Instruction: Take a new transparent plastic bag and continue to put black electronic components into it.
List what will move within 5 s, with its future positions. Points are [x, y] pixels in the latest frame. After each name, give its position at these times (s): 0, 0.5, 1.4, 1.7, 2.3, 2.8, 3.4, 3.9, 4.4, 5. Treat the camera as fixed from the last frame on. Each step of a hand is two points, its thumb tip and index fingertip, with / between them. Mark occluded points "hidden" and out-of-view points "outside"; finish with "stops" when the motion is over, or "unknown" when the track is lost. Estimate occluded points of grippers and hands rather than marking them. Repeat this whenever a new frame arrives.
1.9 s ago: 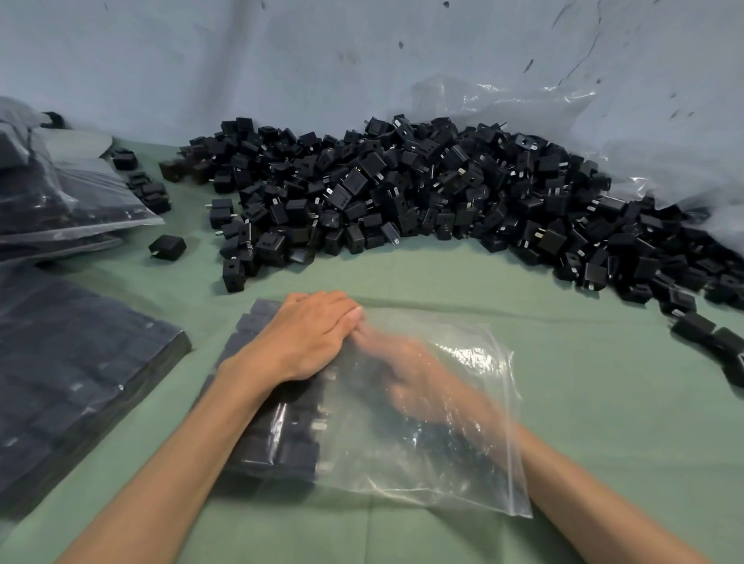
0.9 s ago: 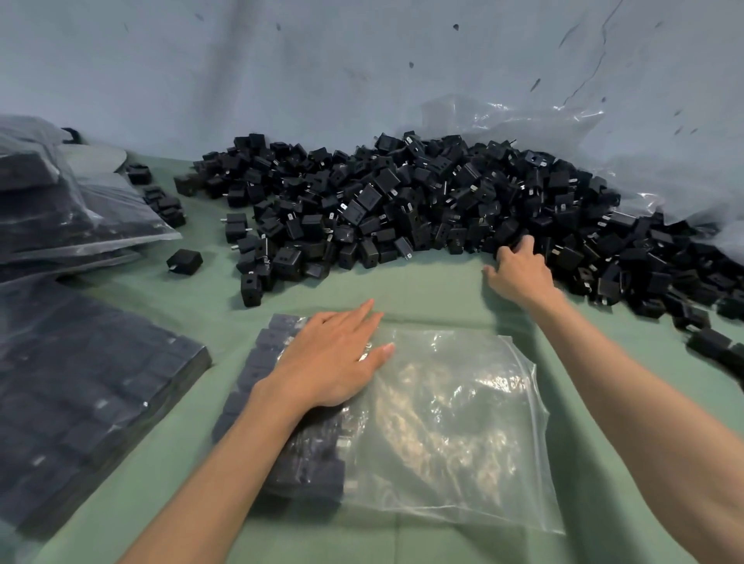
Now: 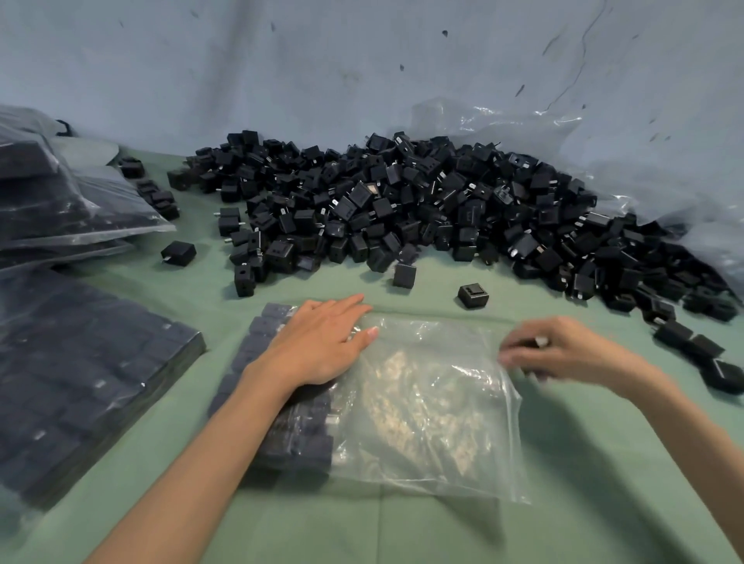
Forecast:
black plug adapter: [535, 358] [403, 381] [370, 450] [370, 456] [360, 450] [359, 460] stops
black plug adapter: [472, 295] [472, 295] [472, 295] [472, 295] [472, 295] [472, 295] [472, 295] [472, 295] [542, 414] [413, 405]
left hand: [376, 327]/[372, 298] [376, 327]/[372, 305] [381, 318]/[377, 314] [379, 319]/[377, 312] [378, 317]/[376, 318] stops
right hand: [496, 360]/[497, 359] [404, 393]/[383, 363] [373, 433]/[341, 411] [375, 442]/[345, 412] [371, 448]/[346, 415] [367, 452]/[359, 440] [373, 440]/[364, 433] [507, 303]/[488, 292] [516, 411]/[501, 402] [397, 436]/[388, 408]

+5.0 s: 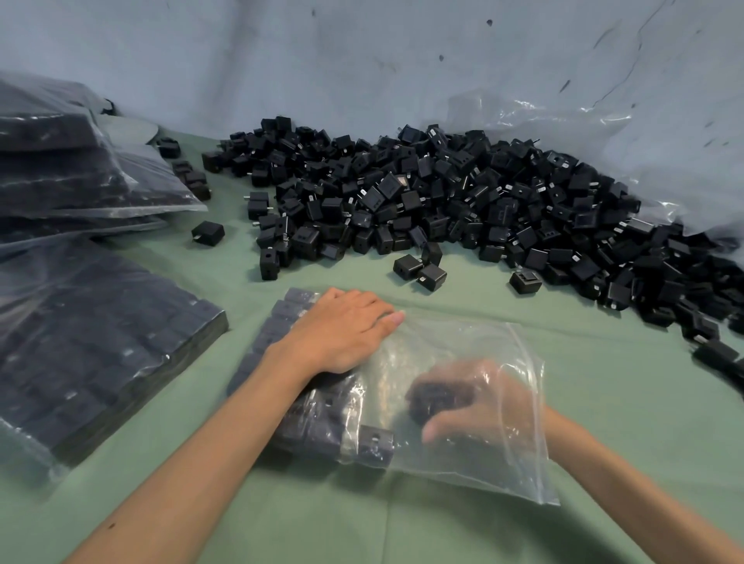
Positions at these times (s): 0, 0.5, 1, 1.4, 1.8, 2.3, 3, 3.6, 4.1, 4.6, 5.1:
black plug adapter: [430, 402] [380, 412] [377, 415] stops
black plug adapter: [525, 281] [525, 281] [525, 281] [525, 281] [567, 303] [449, 394] [377, 390] stops
black plug adapter: [431, 277] [431, 277] [431, 277] [431, 277] [431, 277] [431, 277] [431, 277] [427, 275] [547, 410] [389, 360] [386, 367]
left hand: [400, 312]/[397, 317] [401, 312]/[396, 315] [402, 311]/[398, 313] [404, 313]/[399, 315] [402, 312]/[398, 318] [402, 311]/[397, 315] [400, 312]/[397, 315] [400, 312]/[397, 316] [384, 276]/[400, 298] stops
right hand: [411, 431]/[404, 403] [390, 411]/[379, 393] [388, 417]/[369, 395] [544, 275]/[534, 258] [542, 308]/[554, 301] [445, 411]/[424, 354] [391, 388]/[369, 373] [426, 294]/[413, 265] [536, 441]/[514, 411] [384, 369]/[362, 349] [410, 354]/[389, 350]

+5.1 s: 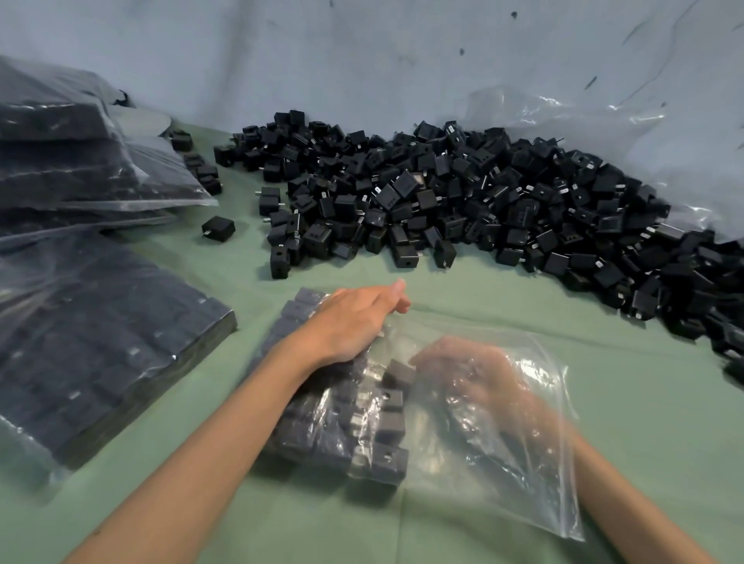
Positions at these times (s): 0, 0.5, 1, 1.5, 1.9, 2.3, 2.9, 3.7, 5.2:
transparent zip bag: [409, 405] [409, 403] [405, 403] [405, 404] [403, 410] [406, 407] [408, 404] [408, 404] [392, 403]
black plug adapter: [443, 254] [443, 254] [443, 254] [443, 254] [443, 259] [575, 392] [432, 355] [394, 353] [392, 355]
left hand: [398, 278]/[412, 303] [401, 280]/[412, 306] [408, 293]/[413, 312] [410, 299]/[406, 319] [411, 302]/[406, 324] [414, 302]/[406, 322] [405, 291]/[416, 312] [387, 267]/[411, 301] [414, 326]/[406, 307]
right hand: [423, 360]/[402, 356] [390, 369]/[376, 352] [385, 371]/[377, 357] [557, 394]/[532, 405] [429, 268]/[434, 266] [557, 404]/[549, 397] [406, 357]/[418, 353] [396, 352]/[394, 361] [396, 279]/[409, 267]

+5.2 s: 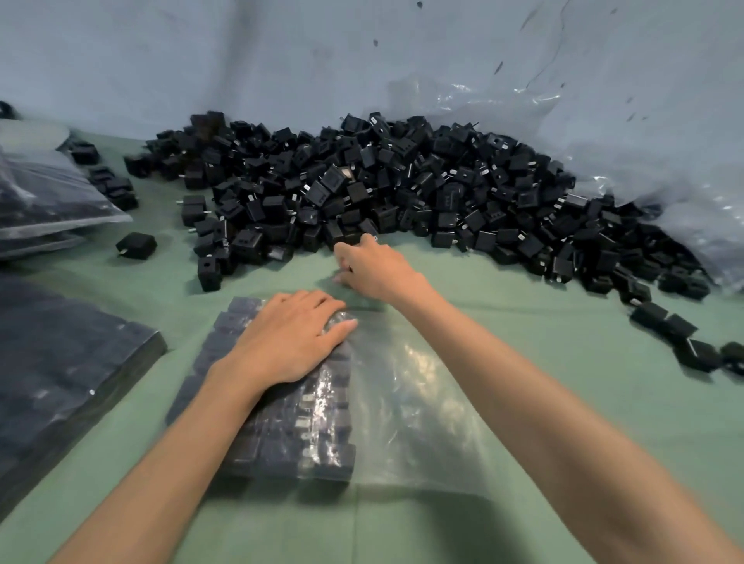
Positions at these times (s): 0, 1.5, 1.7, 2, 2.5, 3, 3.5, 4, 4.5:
black plug adapter: [346, 258] [353, 326] [351, 329] [343, 328] hidden hidden hidden hidden hidden
black plug adapter: hidden hidden hidden hidden hidden hidden [512, 260] [507, 346] [386, 336]
left hand: [354, 319]/[348, 301] [344, 298]/[365, 292] [338, 290]/[358, 294] [334, 295]/[350, 316] [357, 319]/[376, 316] [358, 319]/[373, 317] [358, 320]/[371, 318] [347, 309]/[357, 311] [345, 314]/[352, 300]
right hand: [336, 275]/[348, 262] [356, 336]/[347, 314] [344, 332]/[335, 324] [343, 334]/[327, 321] [401, 357]/[376, 358] [481, 263]/[485, 254] [500, 265]/[525, 252] [478, 331]/[481, 348] [366, 344]/[359, 324]

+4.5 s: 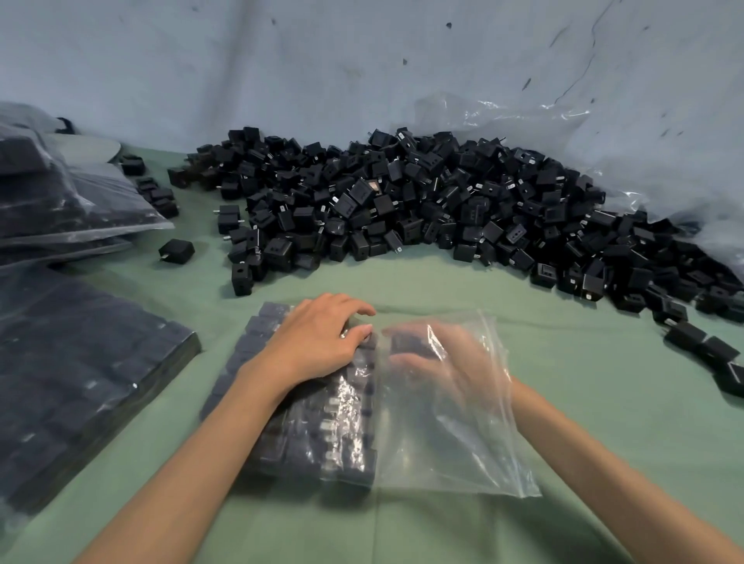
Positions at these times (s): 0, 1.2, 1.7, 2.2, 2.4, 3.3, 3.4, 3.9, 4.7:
black plug adapter: [409, 345] hidden [387, 323] [392, 325] [390, 326] [392, 328] [391, 327] [387, 322] [382, 333]
left hand: [369, 322]/[376, 309] [376, 330]/[384, 300] [377, 336]/[390, 304] [381, 328]/[386, 306] [382, 328]/[392, 304] [385, 331]/[373, 326] [384, 332]/[376, 328] [376, 329]/[372, 319] [396, 310]/[406, 320]

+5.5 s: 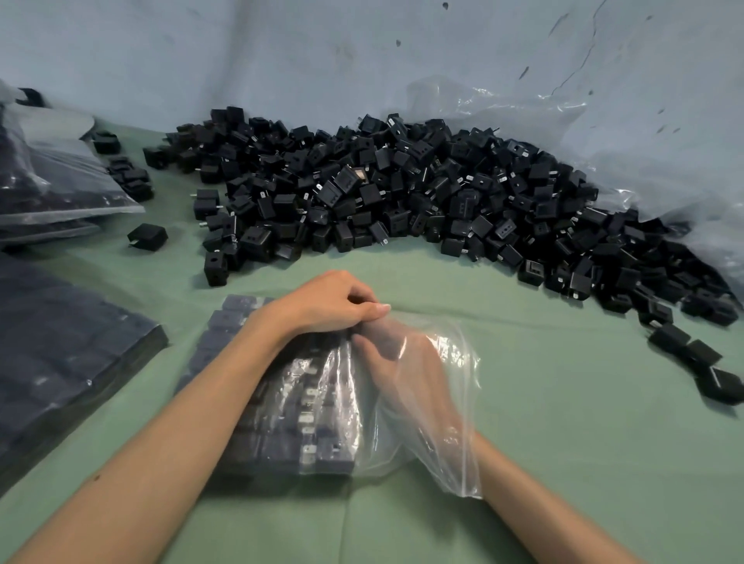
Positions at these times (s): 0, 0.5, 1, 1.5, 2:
left hand: [388, 304]/[378, 320] [391, 297]/[389, 313] [344, 296]/[348, 307] [342, 295]/[345, 314] [354, 301]/[368, 300]
right hand: [355, 335]/[363, 351] [348, 344]/[353, 326] [344, 328]/[345, 328] [331, 339]/[335, 314] [316, 361]/[339, 310]

